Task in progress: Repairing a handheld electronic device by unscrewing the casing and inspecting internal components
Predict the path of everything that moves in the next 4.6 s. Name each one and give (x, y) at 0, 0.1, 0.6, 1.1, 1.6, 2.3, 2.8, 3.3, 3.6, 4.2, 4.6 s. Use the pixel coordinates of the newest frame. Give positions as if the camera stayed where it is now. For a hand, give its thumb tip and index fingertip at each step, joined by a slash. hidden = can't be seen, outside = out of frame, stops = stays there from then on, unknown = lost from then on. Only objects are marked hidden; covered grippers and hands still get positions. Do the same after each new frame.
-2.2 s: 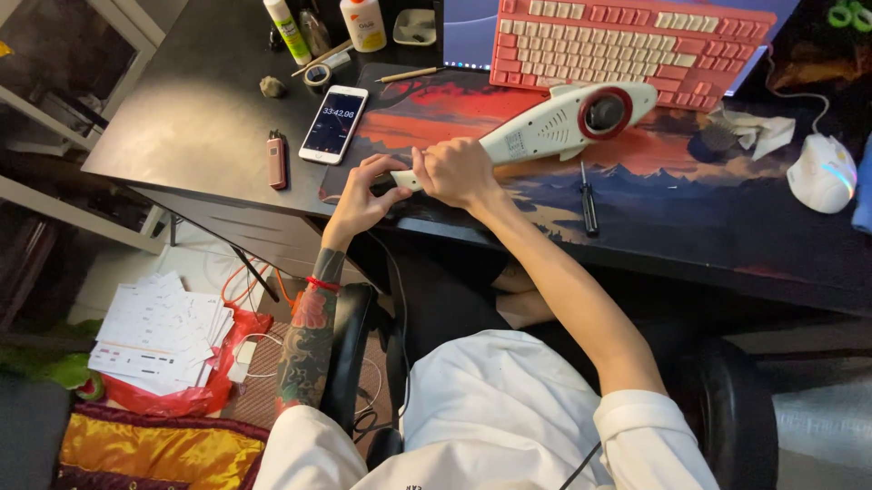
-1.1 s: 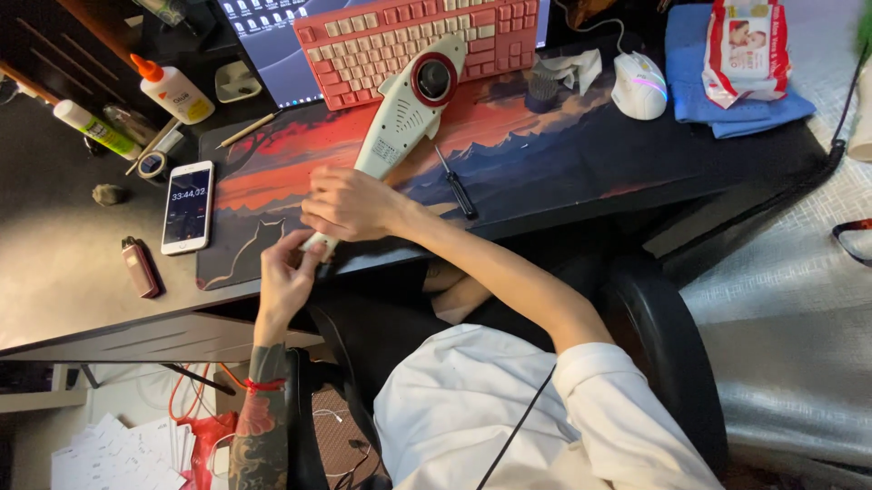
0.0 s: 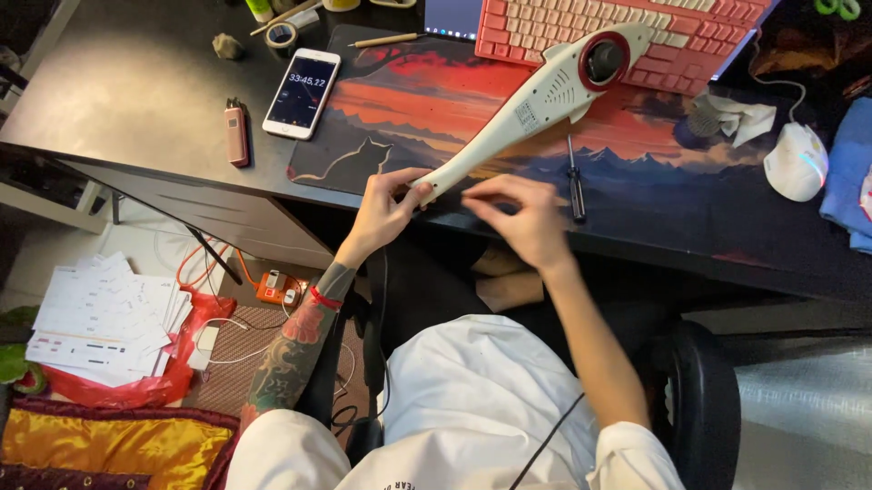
right hand: (464, 203)/(466, 195) (445, 199)/(444, 189) (438, 190)/(436, 184) (436, 190)/(438, 184) (433, 188)/(449, 176) (469, 207)/(469, 205) (481, 256)/(474, 235) (504, 264)/(504, 257) (510, 250)/(510, 254) (437, 184)/(437, 172) (432, 187)/(425, 177)

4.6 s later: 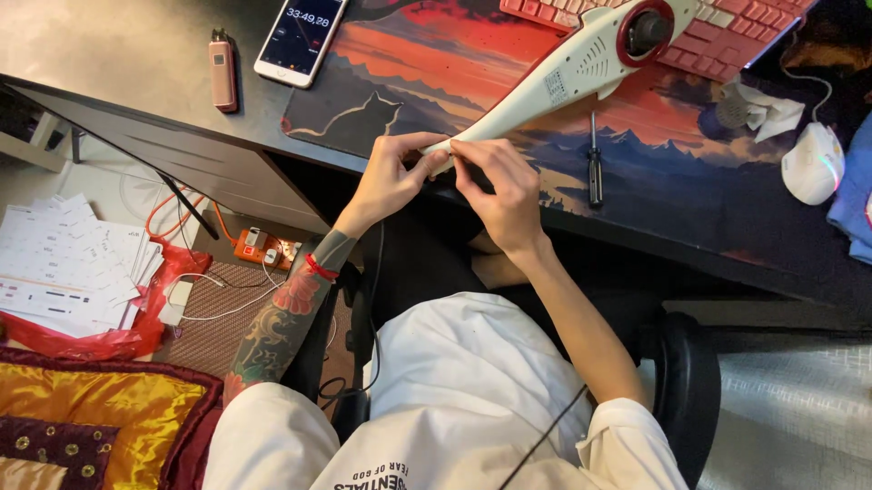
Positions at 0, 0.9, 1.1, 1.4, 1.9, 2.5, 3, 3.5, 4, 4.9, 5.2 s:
white and red handheld massager: (549, 87) (549, 87) (547, 88) (548, 86) (547, 88) (547, 86) (551, 83) (552, 84) (561, 96) (583, 126) (578, 125)
black-handled screwdriver: (594, 163) (594, 163) (594, 163) (594, 163) (594, 163) (598, 163) (504, 182) (499, 187) (508, 215) (531, 290) (534, 296)
left hand: (446, 151)/(455, 137) (445, 150)/(456, 133) (443, 150)/(455, 134) (447, 152)/(456, 135) (445, 151)/(453, 137) (440, 150)/(448, 140) (442, 148)/(450, 140) (445, 152)/(452, 142) (465, 175)/(470, 160) (492, 240)/(499, 223) (495, 242)/(502, 225)
right hand: (453, 153)/(448, 141) (445, 157)/(440, 148) (447, 158)/(442, 154) (450, 154)/(453, 151) (450, 156)/(447, 151) (592, 183)/(610, 174) (512, 197)/(507, 174) (504, 198)/(505, 179) (519, 231)/(521, 210) (529, 321)/(545, 297) (534, 328)/(559, 305)

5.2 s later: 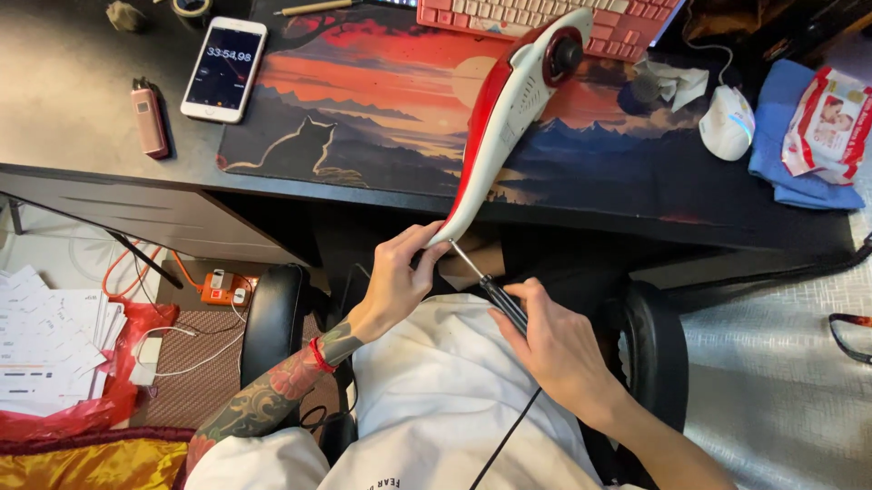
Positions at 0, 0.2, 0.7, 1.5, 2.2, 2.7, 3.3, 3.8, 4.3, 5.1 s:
black-handled screwdriver: (490, 287) (506, 277) (512, 284) (511, 287) (516, 288) (518, 295) (514, 295) (516, 288) stops
left hand: (444, 242)/(448, 225) (454, 247)/(454, 227) (458, 253)/(459, 231) (464, 257)/(466, 236) (463, 258)/(465, 237) (466, 258)/(466, 236) (464, 257)/(466, 237) (466, 257)/(466, 238) stops
right hand: (493, 318)/(513, 292) (514, 290)/(518, 273) (520, 299)/(521, 284) (521, 299)/(522, 282) (530, 292)/(523, 279) (519, 311)/(529, 293) (512, 311)/(519, 296) (517, 294)/(505, 303) (523, 294)/(525, 283) (528, 295)/(526, 282)

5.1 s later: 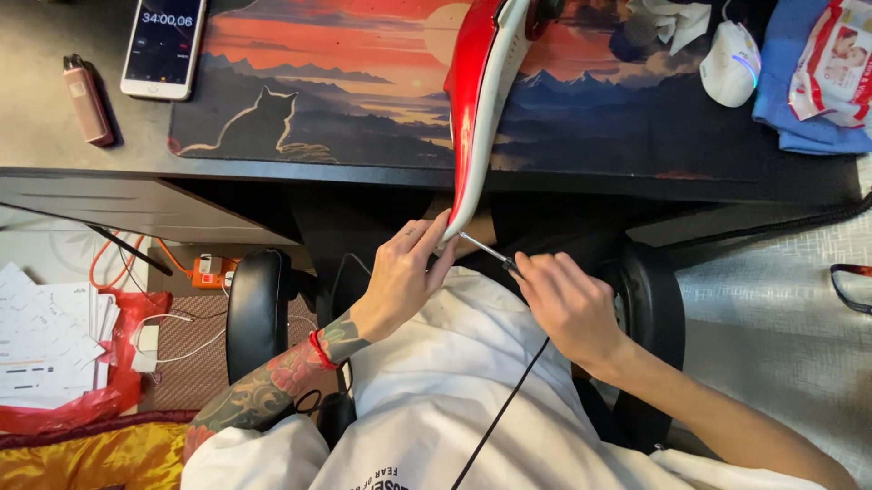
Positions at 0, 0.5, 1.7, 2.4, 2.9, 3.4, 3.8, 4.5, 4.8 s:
white and red handheld massager: (477, 87) (475, 89) (471, 87) (474, 84) (478, 86) (476, 83) (481, 84) (401, 77) (356, 81)
black-handled screwdriver: (510, 264) (503, 269) (501, 264) (504, 260) (501, 271) (508, 257) (514, 272) (658, 112) (658, 115)
left hand: (454, 238)/(452, 213) (448, 239)/(447, 215) (442, 231)/(441, 209) (445, 231)/(443, 210) (443, 230)/(442, 210) (442, 231)/(441, 211) (443, 229)/(438, 209) (292, 181)/(303, 174) (223, 169)/(235, 170)
right hand: (517, 270)/(514, 257) (506, 264)/(493, 285) (499, 284)/(507, 265) (508, 253)/(492, 275) (487, 288)/(491, 260) (499, 256)/(487, 263) (498, 250)/(516, 285) (625, 117)/(635, 97) (552, 57)/(549, 18)

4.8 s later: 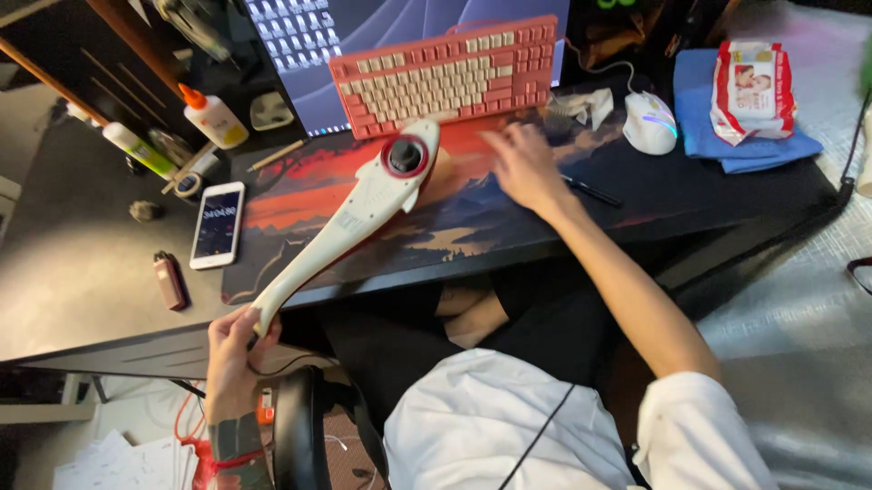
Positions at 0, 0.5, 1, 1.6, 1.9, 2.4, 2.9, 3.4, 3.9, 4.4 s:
white and red handheld massager: (349, 220) (331, 234) (329, 232) (365, 223) (365, 219) (364, 216) (366, 217) (366, 211) (365, 218) (361, 218)
dark gray massage head attachment: (557, 124) (557, 124) (557, 124) (557, 124) (557, 124) (557, 124) (557, 124) (557, 124) (483, 137) (445, 168)
left hand: (258, 308)/(268, 307) (226, 318)/(241, 331) (232, 315)/(247, 318) (257, 278)/(275, 263) (251, 275)/(274, 255) (250, 271)/(258, 241) (399, 247)/(373, 184) (407, 227)/(384, 174) stops
right hand: (493, 163)/(480, 139) (437, 144)/(424, 116) (405, 148)/(404, 138) (458, 151)/(455, 142) (460, 149)/(458, 140) (462, 151)/(463, 141) (463, 157)/(462, 145) (534, 135)/(544, 92) (487, 155)/(464, 120) (448, 182)/(422, 153)

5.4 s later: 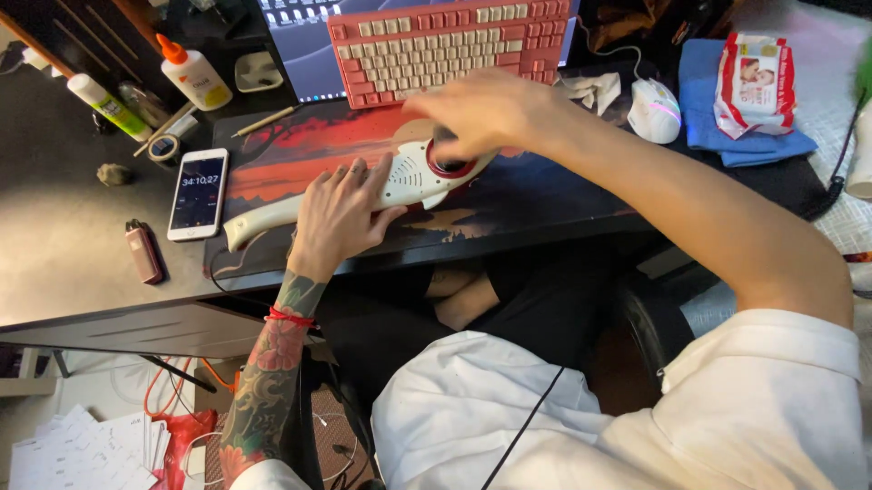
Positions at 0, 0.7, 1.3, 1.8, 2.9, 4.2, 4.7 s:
right hand: (433, 161)/(404, 108) (458, 127)/(422, 130) (458, 160)/(418, 137) (443, 166)/(461, 137) (454, 173)/(463, 132) (403, 125)/(425, 55) (446, 161)/(404, 108)

